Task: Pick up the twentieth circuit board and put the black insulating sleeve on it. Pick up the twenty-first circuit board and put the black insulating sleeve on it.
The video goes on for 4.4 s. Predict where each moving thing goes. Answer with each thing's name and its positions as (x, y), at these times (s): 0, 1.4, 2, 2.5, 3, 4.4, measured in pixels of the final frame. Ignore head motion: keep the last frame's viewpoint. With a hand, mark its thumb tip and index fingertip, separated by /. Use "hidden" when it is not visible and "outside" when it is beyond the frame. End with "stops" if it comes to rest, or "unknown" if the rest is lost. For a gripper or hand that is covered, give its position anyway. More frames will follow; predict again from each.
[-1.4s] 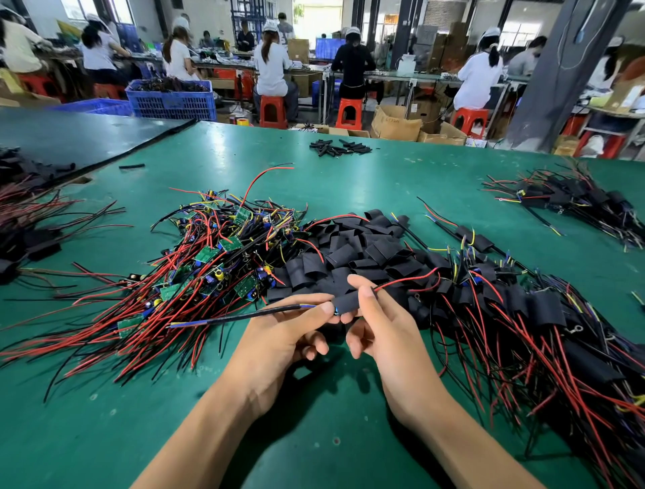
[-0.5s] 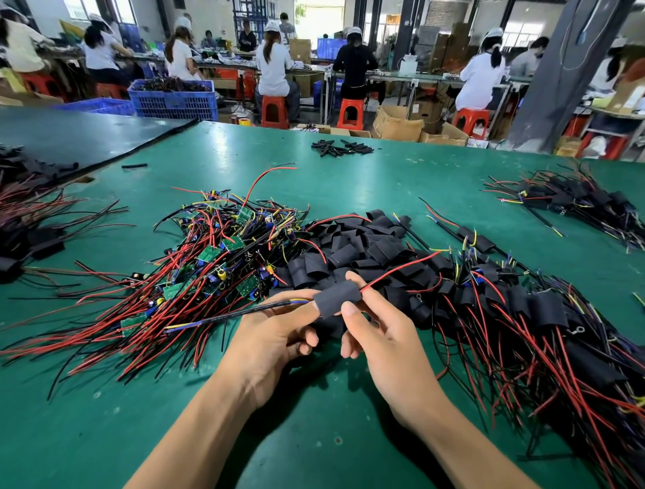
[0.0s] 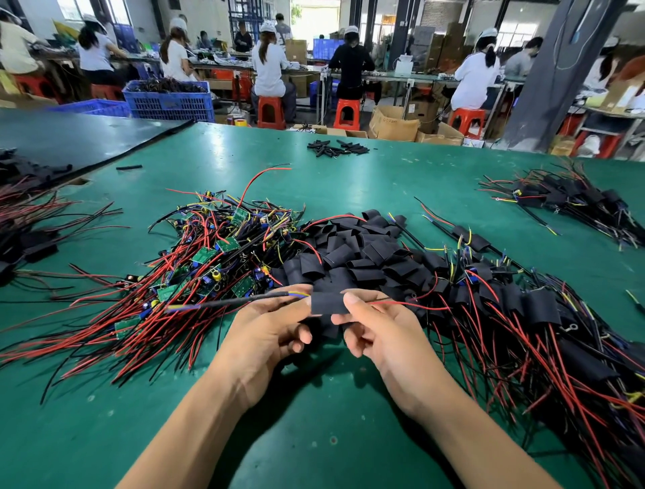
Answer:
left hand: (327, 312)/(321, 292) (273, 295)/(274, 286) (254, 294)/(246, 278) (257, 295)/(239, 266) (259, 296)/(259, 276) (343, 333)/(360, 318)
right hand: (344, 301)/(340, 297) (405, 280)/(394, 282) (364, 296)/(356, 305) (362, 297)/(354, 304) (361, 299)/(353, 309) (354, 314)/(348, 281)

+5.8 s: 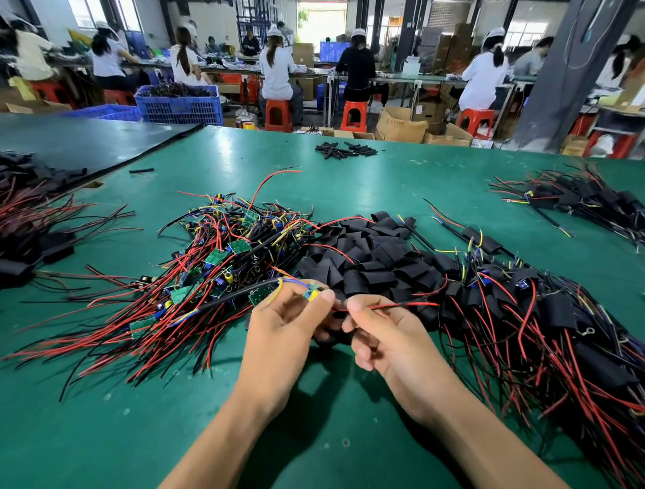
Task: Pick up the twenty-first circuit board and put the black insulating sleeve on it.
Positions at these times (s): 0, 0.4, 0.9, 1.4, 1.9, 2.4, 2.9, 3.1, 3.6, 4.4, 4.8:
small circuit board with wires: (313, 292) (275, 286) (285, 289) (279, 285) (272, 289) (298, 296) (298, 299) (296, 297) (282, 294) (298, 301) (312, 305)
black insulating sleeve: hidden (343, 325) (345, 325) (395, 277) (401, 281) (357, 317) (353, 307) (357, 306) (414, 275) (396, 288) (365, 303)
left hand: (329, 293)/(331, 304) (280, 278)/(277, 287) (303, 294)/(293, 295) (299, 286)/(294, 288) (295, 286)/(291, 288) (326, 296)/(317, 298) (328, 296)/(323, 299) (324, 295)/(319, 298) (310, 292)/(302, 294) (327, 306)/(321, 308) (348, 308)/(338, 309)
right hand: (349, 307)/(349, 310) (345, 346)/(351, 316) (345, 331)/(349, 315) (406, 281)/(404, 282) (411, 290)/(402, 270) (372, 307)/(356, 300) (346, 317)/(348, 290) (348, 309)/(354, 298) (414, 273)/(415, 270) (386, 285)/(392, 279) (354, 308)/(363, 299)

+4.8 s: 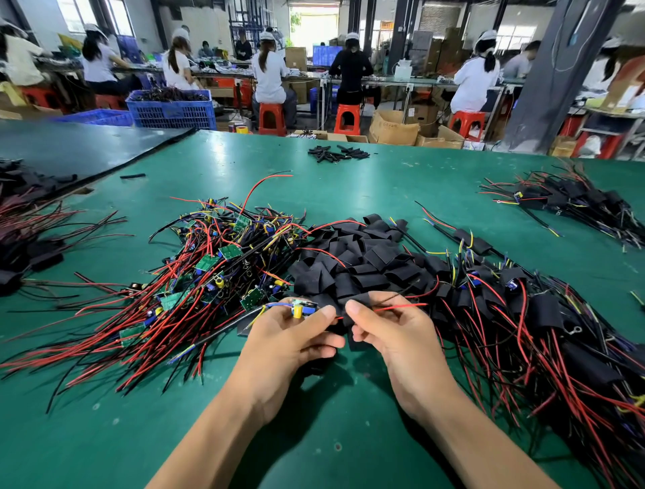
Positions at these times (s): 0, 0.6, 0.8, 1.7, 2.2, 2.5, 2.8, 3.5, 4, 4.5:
small circuit board with wires: (303, 310) (331, 293) (333, 303) (338, 301) (343, 305) (342, 301) (341, 301) (340, 301) (335, 305) (333, 305)
black insulating sleeve: (356, 307) (378, 294) (377, 296) (384, 291) (386, 291) (369, 298) (363, 297) (358, 299) (349, 303) (344, 299)
left hand: (338, 312)/(329, 313) (319, 303)/(324, 298) (324, 305)/(326, 307) (329, 310)/(326, 302) (342, 323)/(338, 303) (334, 312)/(336, 303) (333, 310)/(336, 304) (331, 313)/(335, 310) (335, 319)/(333, 313) (333, 319)/(329, 309)
right hand: (344, 312)/(354, 303) (374, 290)/(392, 291) (373, 291)/(387, 290) (384, 288)/(380, 283) (383, 292)/(383, 289) (365, 297)/(372, 295) (358, 301)/(362, 296) (359, 300)/(358, 297) (357, 301)/(355, 293) (346, 300)/(331, 282)

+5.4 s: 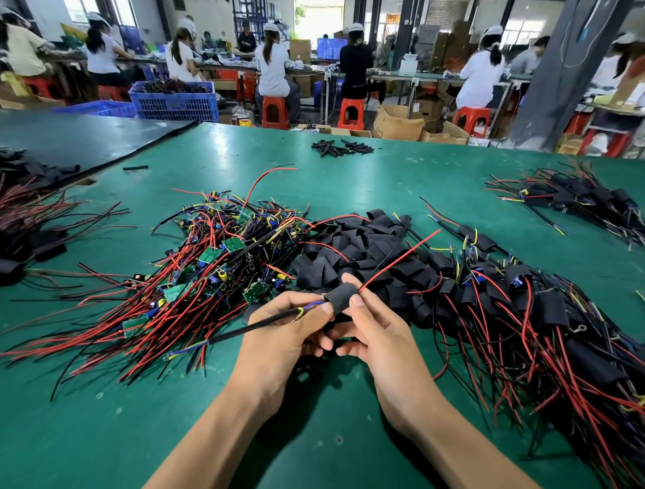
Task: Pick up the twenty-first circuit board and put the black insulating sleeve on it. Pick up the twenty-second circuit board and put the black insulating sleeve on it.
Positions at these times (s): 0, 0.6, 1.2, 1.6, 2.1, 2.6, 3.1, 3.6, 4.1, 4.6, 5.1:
small circuit board with wires: (335, 301) (337, 302) (340, 305) (337, 311) (337, 303) (387, 247) hidden hidden hidden hidden hidden
black insulating sleeve: (342, 296) (341, 300) (344, 304) (339, 310) (339, 303) (390, 249) hidden hidden hidden hidden hidden
small circuit board with wires: (256, 291) (256, 291) (256, 291) (256, 291) (256, 291) (256, 291) (256, 291) (256, 291) (254, 292) (328, 280) (381, 287)
left hand: (332, 312)/(330, 306) (329, 313)/(331, 298) (334, 317)/(336, 301) (334, 321)/(332, 310) (322, 309)/(328, 298) (317, 292)/(330, 296) (301, 293)/(308, 290) (267, 296)/(262, 275) (266, 296)/(249, 280) (324, 298)/(331, 276) (344, 319)/(360, 299)
right hand: (348, 299)/(336, 275) (352, 290)/(332, 282) (360, 298)/(354, 297) (355, 303)/(348, 303) (357, 294)/(342, 302) (401, 266)/(372, 275) (488, 263)/(448, 263) (394, 292)/(383, 293) (382, 293)/(374, 299) (363, 287)/(352, 285) (388, 280)/(381, 267)

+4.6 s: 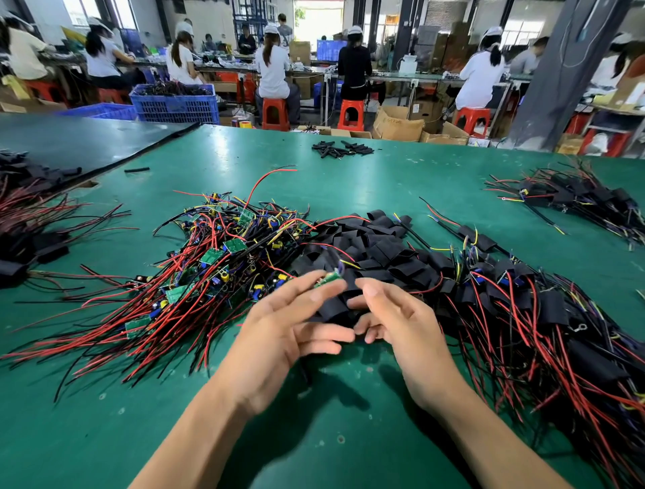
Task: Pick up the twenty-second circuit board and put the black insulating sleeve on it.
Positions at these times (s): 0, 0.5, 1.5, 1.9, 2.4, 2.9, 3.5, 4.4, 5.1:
small circuit board with wires: (329, 280) (382, 287) (362, 323) (327, 303) (288, 293) (274, 293) (274, 291) (301, 289) (315, 292)
black insulating sleeve: (365, 334) (365, 334) (365, 334) (365, 334) (372, 319) (388, 289) (388, 286) (370, 295) (364, 288)
left hand: (325, 298)/(331, 276) (345, 319)/(360, 299) (354, 317)/(358, 313) (302, 285)/(319, 294) (286, 296)/(278, 288) (269, 294)/(269, 285) (267, 294)/(266, 285) (295, 291)/(301, 282) (314, 297)/(318, 285)
right hand: (363, 287)/(352, 285) (388, 280)/(381, 267) (352, 296)/(330, 318) (365, 310)/(366, 308) (356, 328)/(363, 309) (379, 291)/(383, 279) (378, 290)/(380, 277) (357, 300)/(361, 285) (370, 286)/(351, 279)

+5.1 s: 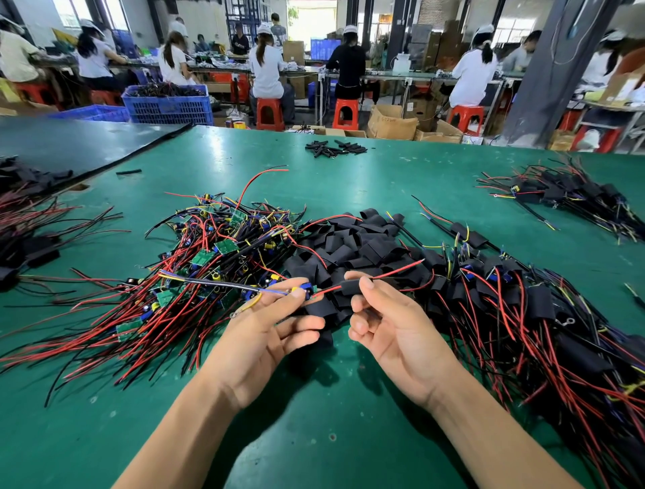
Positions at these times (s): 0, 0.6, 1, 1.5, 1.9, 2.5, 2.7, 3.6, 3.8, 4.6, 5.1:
small circuit board with wires: (303, 291) (321, 299) (322, 298) (322, 294) (322, 295) stops
black insulating sleeve: (353, 286) (360, 283) (359, 284) (352, 294) (343, 297) (342, 299) (343, 299) (344, 301) (341, 299) (335, 295) (333, 297)
left hand: (304, 296)/(309, 284) (323, 305)/(328, 293) (320, 301)/(322, 296) (314, 302)/(322, 295) (316, 305)/(324, 298) (318, 308)/(326, 307) (319, 310)/(326, 305) (324, 310)/(328, 309) (322, 308)/(325, 302) (317, 307)/(324, 295) (318, 306)/(323, 303)
right hand: (359, 285)/(341, 278) (361, 286)/(355, 284) (366, 284)/(349, 269) (349, 302)/(343, 286) (343, 306)/(334, 302) (344, 300)/(332, 303) (346, 297)/(333, 302) (341, 304)/(334, 303) (341, 302)/(329, 293) (344, 296)/(327, 289) (342, 295)/(326, 301)

